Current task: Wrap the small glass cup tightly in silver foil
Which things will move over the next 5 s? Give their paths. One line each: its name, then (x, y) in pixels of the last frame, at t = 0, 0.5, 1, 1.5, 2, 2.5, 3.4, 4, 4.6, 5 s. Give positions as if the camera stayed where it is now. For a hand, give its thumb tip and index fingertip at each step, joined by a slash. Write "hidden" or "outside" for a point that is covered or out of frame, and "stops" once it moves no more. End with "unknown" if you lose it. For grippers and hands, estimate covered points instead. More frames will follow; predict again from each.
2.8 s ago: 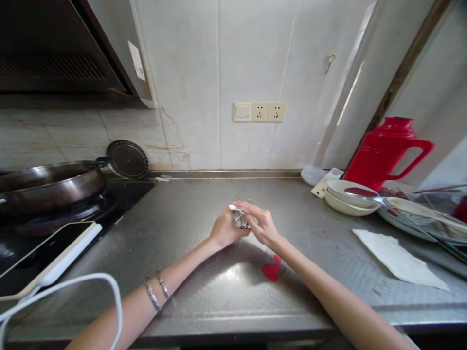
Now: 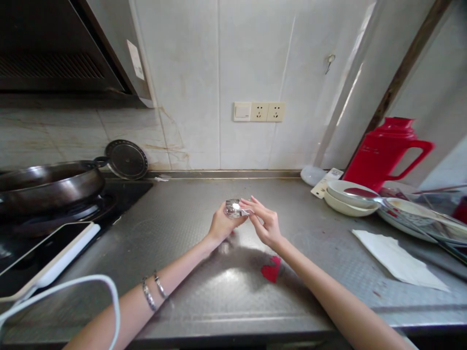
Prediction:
small shiny glass cup: (233, 209) (243, 218) (239, 212) (240, 214) (234, 209) (237, 211) (239, 212) (235, 212) stops
small white wipe: (241, 209) (244, 198) (236, 214) (237, 204) (228, 219) (246, 198) (248, 197) (236, 201) (244, 203) (246, 204)
left hand: (248, 215)/(239, 207) (252, 232)/(244, 210) (250, 225)/(239, 206) (253, 224)/(245, 208) (242, 222)/(237, 210) (250, 221)/(243, 209) (251, 219)/(244, 212) (246, 212)/(243, 217) (249, 227)/(236, 197) (249, 222)/(236, 199)
right hand: (249, 214)/(238, 209) (252, 206)/(245, 201) (245, 217)/(235, 216) (250, 214)/(238, 206) (240, 226)/(226, 221) (253, 203)/(246, 200) (254, 199)/(247, 197) (235, 227)/(235, 199) (239, 211)/(235, 204) (247, 203)/(241, 203)

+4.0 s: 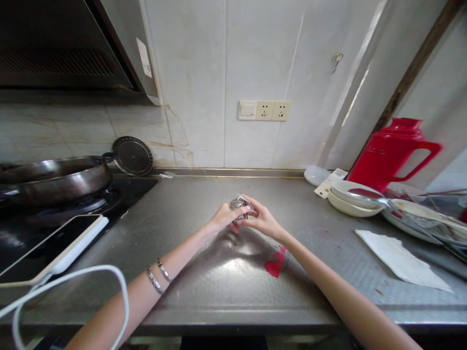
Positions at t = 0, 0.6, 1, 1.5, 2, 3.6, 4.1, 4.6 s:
small white wipe: (241, 197) (249, 200) (250, 200) (246, 198) (255, 190) (241, 198) (237, 207) (234, 213)
left hand: (250, 208)/(247, 214) (253, 223)/(240, 194) (253, 219)/(240, 196) (254, 223)/(242, 199) (246, 218)/(236, 196) (256, 224)/(246, 202) (257, 223)/(250, 208) (249, 214)/(243, 205)
right hand: (239, 222)/(239, 196) (243, 207)/(239, 200) (251, 200)/(245, 200) (251, 203)/(244, 198) (262, 196)/(255, 192) (254, 208)/(243, 202) (253, 219)/(236, 212) (250, 221)/(235, 215)

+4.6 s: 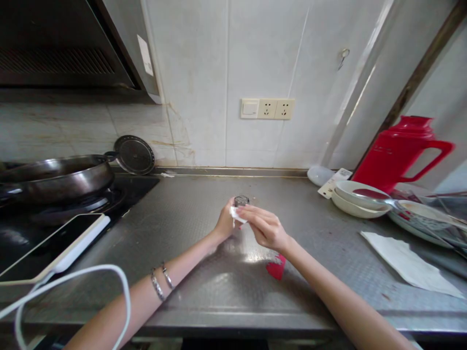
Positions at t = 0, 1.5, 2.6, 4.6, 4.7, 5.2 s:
small white wipe: (236, 213) (242, 196) (250, 198) (242, 206) (253, 195) (240, 202)
left hand: (252, 214)/(245, 205) (252, 207)/(252, 207) (256, 223)/(242, 198) (250, 222)/(239, 197) (251, 224)/(242, 198) (257, 225)/(246, 202)
right hand: (252, 222)/(237, 216) (242, 225)/(242, 196) (250, 201)/(244, 198) (254, 206)/(244, 205) (261, 198)/(252, 197) (253, 209)/(242, 202)

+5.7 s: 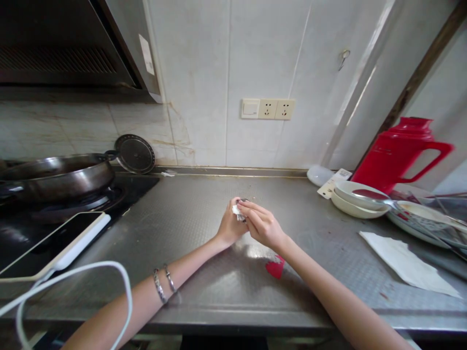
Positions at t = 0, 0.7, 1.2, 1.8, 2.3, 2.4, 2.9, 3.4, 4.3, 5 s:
small white wipe: (237, 210) (244, 199) (254, 199) (247, 196) (252, 196) (251, 196) (254, 197) (250, 202) (237, 203) (253, 197)
right hand: (247, 217)/(234, 212) (252, 208)/(243, 201) (262, 198)/(255, 198) (249, 203)/(243, 194) (248, 204)/(245, 196) (249, 202)/(244, 197) (250, 197)/(243, 199) (248, 202)/(241, 204) (248, 212)/(236, 205) (260, 199)/(252, 204)

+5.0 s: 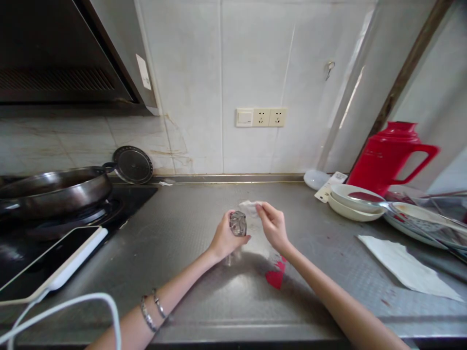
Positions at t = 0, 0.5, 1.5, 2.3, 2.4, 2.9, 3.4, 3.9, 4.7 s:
small white wipe: (250, 206) (239, 211) (234, 215) (249, 205) (249, 204) (237, 210) (247, 204) (232, 224) (234, 223)
left hand: (250, 238)/(237, 213) (253, 238)/(239, 213) (252, 240)/(244, 216) (249, 227)/(240, 214) (250, 228)/(241, 216) (251, 229)/(242, 216) (252, 229)/(242, 214) (246, 230)/(240, 219) (245, 229)/(239, 216)
right hand: (256, 208)/(249, 212) (250, 217)/(239, 213) (246, 223)/(232, 216) (257, 211)/(247, 208) (256, 209)/(247, 206) (250, 220)/(238, 212) (255, 213)/(244, 205) (243, 234)/(230, 226) (245, 232)/(232, 224)

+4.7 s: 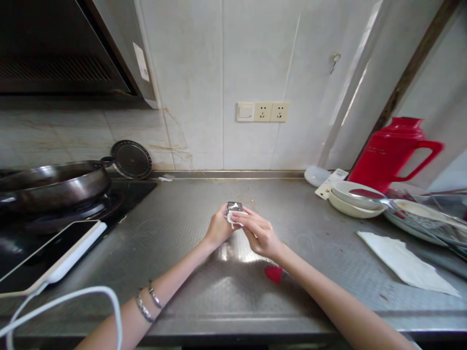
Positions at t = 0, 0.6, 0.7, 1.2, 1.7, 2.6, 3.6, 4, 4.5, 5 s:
small shiny glass cup: (234, 212) (236, 216) (234, 215) (234, 216) (237, 216) (240, 220) (237, 219) (241, 222) (244, 225) (244, 225)
small white wipe: (233, 218) (247, 202) (245, 204) (241, 206) (246, 208) (249, 200) (238, 210) (243, 206) (243, 211) (241, 213)
left hand: (245, 224)/(239, 211) (249, 222)/(242, 215) (247, 220)/(241, 214) (245, 218)/(242, 216) (246, 237)/(234, 199) (253, 238)/(242, 209) (249, 231)/(239, 209) (252, 237)/(244, 213) (255, 245)/(249, 216) (256, 242)/(249, 218)
right hand: (245, 227)/(232, 219) (253, 205)/(244, 202) (249, 208)/(241, 202) (233, 235)/(236, 202) (238, 220)/(235, 210) (252, 202)/(251, 211) (247, 220)/(234, 212) (252, 211)/(242, 207) (250, 215)/(242, 215) (248, 216)/(240, 218)

